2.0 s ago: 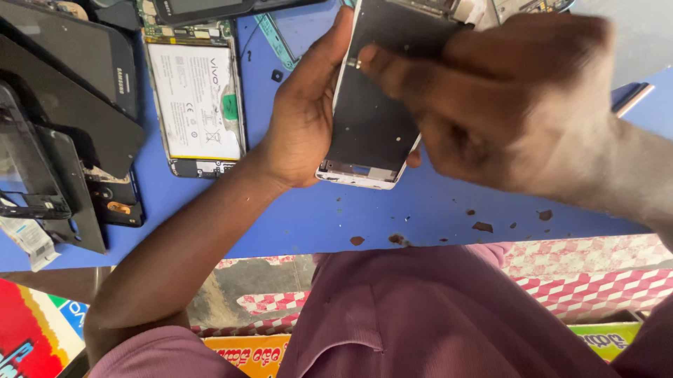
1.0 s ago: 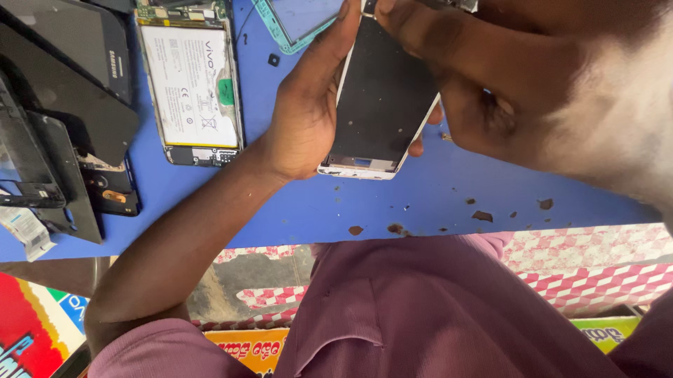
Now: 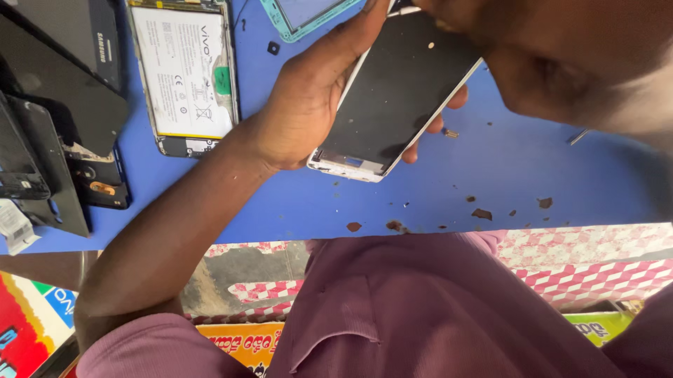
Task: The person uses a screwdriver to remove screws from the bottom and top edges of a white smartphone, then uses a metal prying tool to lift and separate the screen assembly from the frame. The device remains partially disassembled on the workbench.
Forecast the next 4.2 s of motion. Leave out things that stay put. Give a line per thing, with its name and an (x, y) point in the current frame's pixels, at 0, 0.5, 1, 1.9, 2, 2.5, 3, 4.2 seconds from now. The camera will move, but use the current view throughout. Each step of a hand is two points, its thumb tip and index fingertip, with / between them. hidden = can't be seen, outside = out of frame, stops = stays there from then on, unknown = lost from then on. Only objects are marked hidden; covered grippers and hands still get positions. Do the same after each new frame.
white smartphone frame: (402, 73) (406, 81) (408, 84) (401, 85) (402, 83) (405, 95) (398, 94) (389, 98)
small copper-handled screwdriver: (412, 9) (418, 17) (424, 24) (418, 45) (417, 48) (413, 59) (408, 51) (398, 58)
left hand: (358, 7)/(441, 59) (374, 5)/(445, 76) (379, 19)/(445, 76) (367, 16)/(439, 66) (368, 13)/(440, 67) (378, 15)/(435, 87) (369, 26)/(426, 78) (359, 41)/(406, 84)
right hand: (448, 66)/(406, 50) (444, 76)/(402, 61) (456, 79)/(414, 64) (460, 92)/(423, 75) (462, 85)/(425, 67) (458, 95)/(421, 78) (441, 106)/(409, 90) (418, 123)/(389, 105)

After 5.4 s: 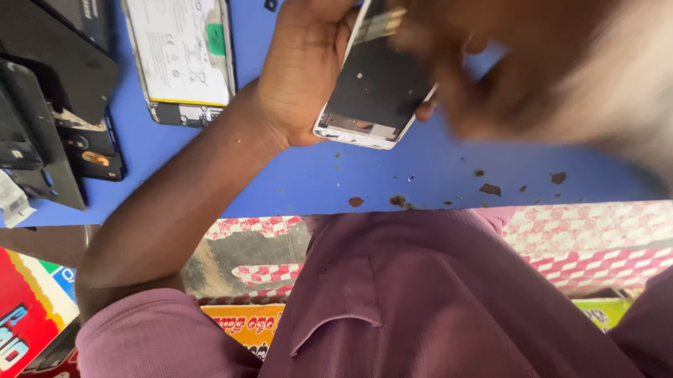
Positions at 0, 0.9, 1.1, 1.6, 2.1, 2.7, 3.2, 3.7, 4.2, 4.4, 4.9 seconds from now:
white smartphone frame: (391, 50) (389, 45) (382, 47) (378, 48) (387, 46) (368, 19) (367, 12) (378, 8) (384, 17) (386, 15) (395, 18)
small copper-handled screwdriver: (393, 21) (365, 86) (381, 42) (368, 70) (395, 5) (383, 119) (337, 57) (344, 3) outside (339, 28) (442, 59)
left hand: outside/(397, 39) outside/(395, 11) outside/(371, 1) outside/(377, 18) outside/(397, 22) outside/(402, 25) outside/(342, 2) outside outside/(376, 2) outside outside
right hand: (430, 71)/(408, 58) (415, 90)/(406, 84) (413, 75)/(407, 65) (409, 71)/(409, 73) (431, 60)/(423, 42) (384, 153)/(339, 120) (410, 71)/(375, 52) (409, 25)/(382, 2) (420, 2)/outside (403, 38)/(359, 29) (419, 61)/(370, 46)

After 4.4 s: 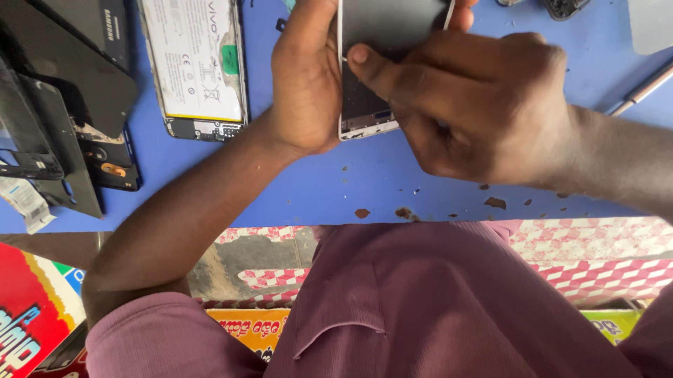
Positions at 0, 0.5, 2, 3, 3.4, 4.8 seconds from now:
white smartphone frame: (391, 40) (400, 42) (416, 33) (411, 25) (413, 29) (399, 43)
small copper-handled screwdriver: (346, 59) (445, 86) hidden (437, 107) (461, 72) (362, 117)
left hand: outside/(374, 13) (333, 5)/outside outside outside/(430, 27) outside outside/(414, 47)
right hand: (407, 67)/(365, 61) (423, 86)/(375, 75) outside (416, 109)/(372, 85) (410, 68)/(354, 42) (395, 120)/(374, 112)

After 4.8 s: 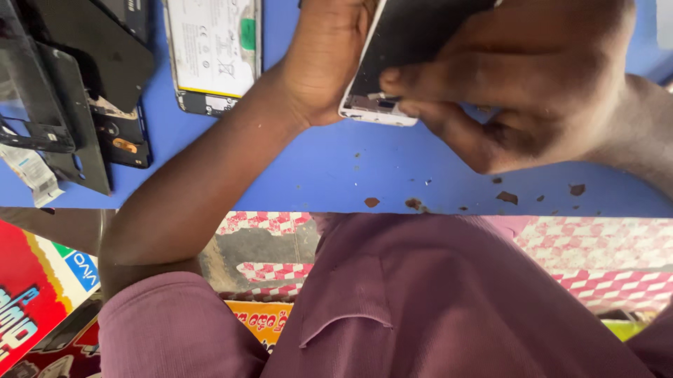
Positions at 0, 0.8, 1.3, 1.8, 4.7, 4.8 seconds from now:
white smartphone frame: (423, 26) (400, 12) outside (406, 46) (393, 10) (390, 12)
small copper-handled screwdriver: (383, 97) outside outside outside hidden hidden
left hand: outside/(438, 30) outside outside outside (427, 95)/outside (427, 87)/outside
right hand: (416, 101)/(396, 92) outside outside outside outside outside

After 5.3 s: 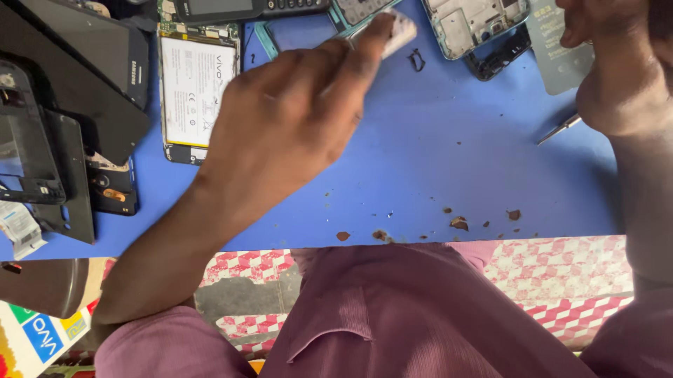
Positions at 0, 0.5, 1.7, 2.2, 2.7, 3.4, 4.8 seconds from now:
white smartphone frame: (363, 50) (386, 40) (383, 68) (391, 85) (395, 88) (395, 95) (395, 97)
small copper-handled screwdriver: hidden (485, 50) (470, 95) (397, 173) (390, 171) (398, 164) (395, 170)
left hand: (345, 90)/(368, 28) (322, 28)/(339, 6) (323, 35)/(398, 87) (340, 55)/(400, 93) (342, 58)/(401, 88) (357, 69)/(408, 101) (360, 67)/(414, 107)
right hand: (601, 16)/(572, 19) (462, 79)/(466, 50) (450, 113)/(449, 97) (372, 177)/(366, 177) (368, 176)/(363, 176) (367, 177)/(358, 168) (370, 176)/(363, 175)

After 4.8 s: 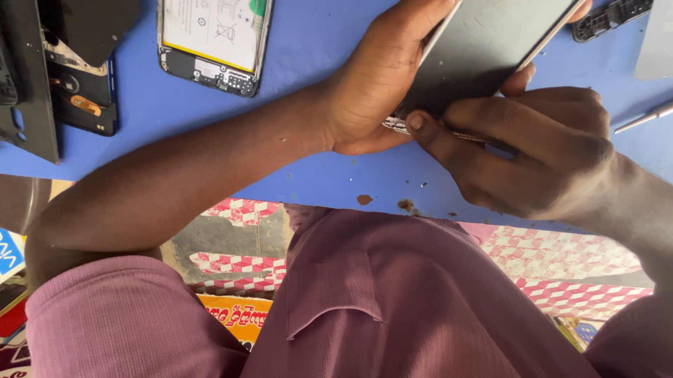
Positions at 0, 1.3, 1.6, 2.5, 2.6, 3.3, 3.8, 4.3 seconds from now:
small copper-handled screwdriver: (469, 138) (494, 135) (475, 128) (492, 136) (496, 131) (461, 132) (472, 130) (465, 128)
left hand: outside/(514, 57) outside/(516, 47) outside/(512, 55) outside/(524, 28) outside/(529, 38) outside/(524, 21) outside/(516, 57) outside/(529, 38)
right hand: (432, 139)/(425, 137) (455, 133)/(418, 131) (458, 134)/(419, 125) (458, 150)/(415, 133) (465, 149)/(419, 129) (449, 158)/(407, 138) (447, 135)/(409, 130) (450, 158)/(409, 140)

